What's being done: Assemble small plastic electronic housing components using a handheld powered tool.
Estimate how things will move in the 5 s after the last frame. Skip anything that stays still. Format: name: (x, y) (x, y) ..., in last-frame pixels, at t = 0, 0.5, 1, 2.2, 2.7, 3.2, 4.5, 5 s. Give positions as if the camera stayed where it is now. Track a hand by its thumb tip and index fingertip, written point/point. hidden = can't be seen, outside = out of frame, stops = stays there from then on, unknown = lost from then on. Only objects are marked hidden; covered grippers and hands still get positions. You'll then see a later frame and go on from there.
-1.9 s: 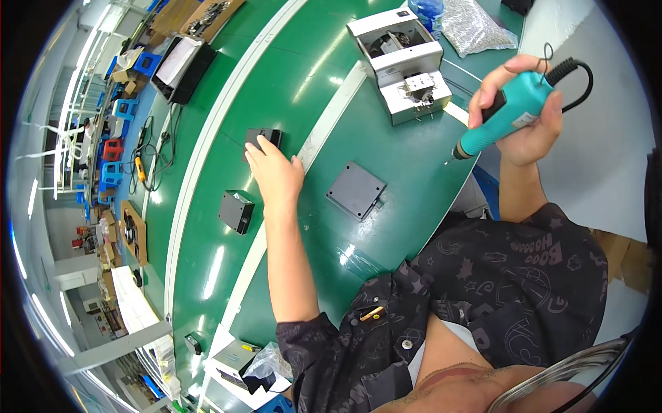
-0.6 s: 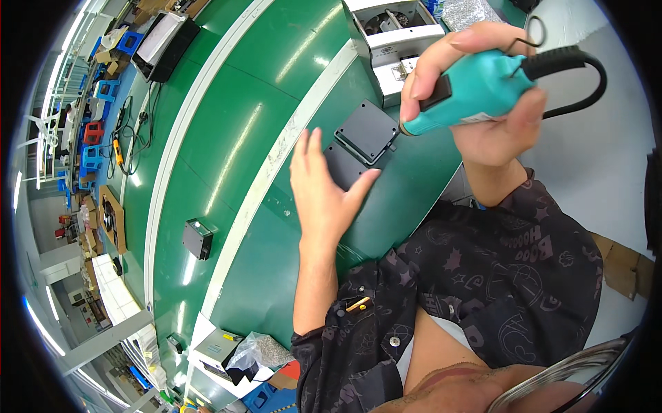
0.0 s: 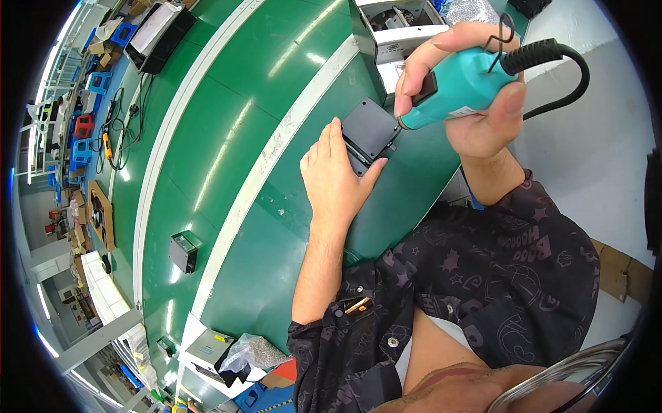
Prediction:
teal electric screwdriver: (455, 88) (430, 98) (473, 28) (369, 78) (468, 35) (379, 95) (460, 44) (439, 148)
black plastic housing: (369, 130) (369, 130) (370, 145) (373, 147) (375, 141) (376, 148) (372, 132) (364, 130)
left hand: (377, 163)/(337, 123) (377, 164)/(339, 125) (377, 177)/(337, 138) (380, 176)/(339, 140) (380, 173)/(339, 136) (383, 172)/(342, 135) (379, 162)/(339, 126) (380, 163)/(341, 127)
right hand: (523, 88)/(425, 31) (485, 95)/(404, 58) (524, 20)/outside (382, 55)/(348, 32) (514, 1)/outside (443, 48)/(342, 31) (494, 5)/outside (525, 159)/(410, 77)

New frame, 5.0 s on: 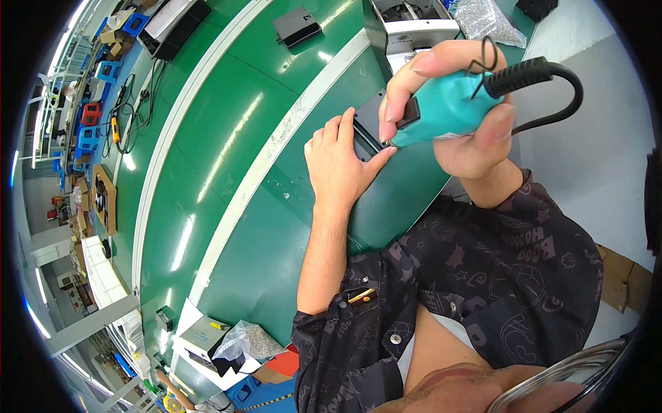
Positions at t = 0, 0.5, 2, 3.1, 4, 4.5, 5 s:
teal electric screwdriver: (445, 108) (399, 121) (490, 19) (512, 77) (433, 60) (464, 65) (472, 30)
black plastic housing: (372, 118) (357, 137) (160, 277) stops
black plastic housing: (296, 28) (296, 28) (246, 75) (398, 102) (379, 93) (390, 109) (394, 116)
left hand: (386, 151)/(350, 114) (384, 150)/(353, 113) (241, 94)/(229, 73) (360, 124)/(327, 106) (372, 154)/(332, 119) (373, 159)/(337, 121) (377, 163)/(346, 121)
right hand: (525, 118)/(417, 47) (449, 130)/(360, 88) (543, 34)/outside (568, 73)/(513, 20) (477, 50)/(401, 24) (512, 65)/(434, 27) outside

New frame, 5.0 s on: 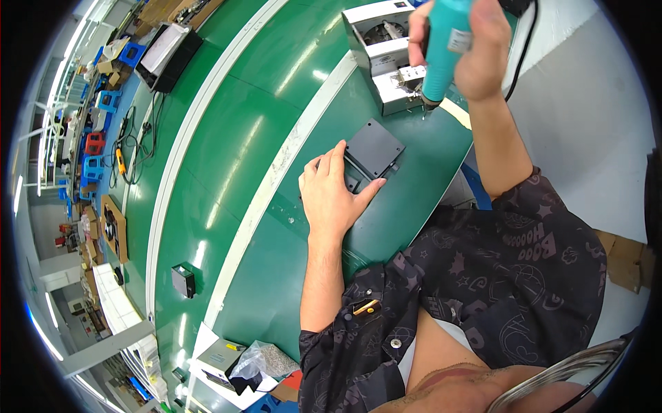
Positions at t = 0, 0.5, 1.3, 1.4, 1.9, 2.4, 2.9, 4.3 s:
teal electric screwdriver: (447, 46) (378, 71) (457, 37) (454, 36) (378, 92) (317, 116) (493, 51) (431, 144)
black plastic housing: (373, 150) (375, 150) (375, 149) (375, 149) (378, 154) (373, 163) (376, 147) (364, 149)
left hand: (376, 182)/(342, 145) (378, 182)/(341, 146) (377, 182)/(344, 146) (375, 182)/(342, 147) (378, 181)/(345, 147) (376, 183)/(345, 150) (377, 180)/(342, 145) (366, 171)/(334, 140)
right hand: outside (400, 41)/(352, 26) (508, 14)/outside (494, 7)/outside (424, 53)/(347, 35) (315, 111)/(280, 89) (556, 41)/outside (499, 145)/(403, 90)

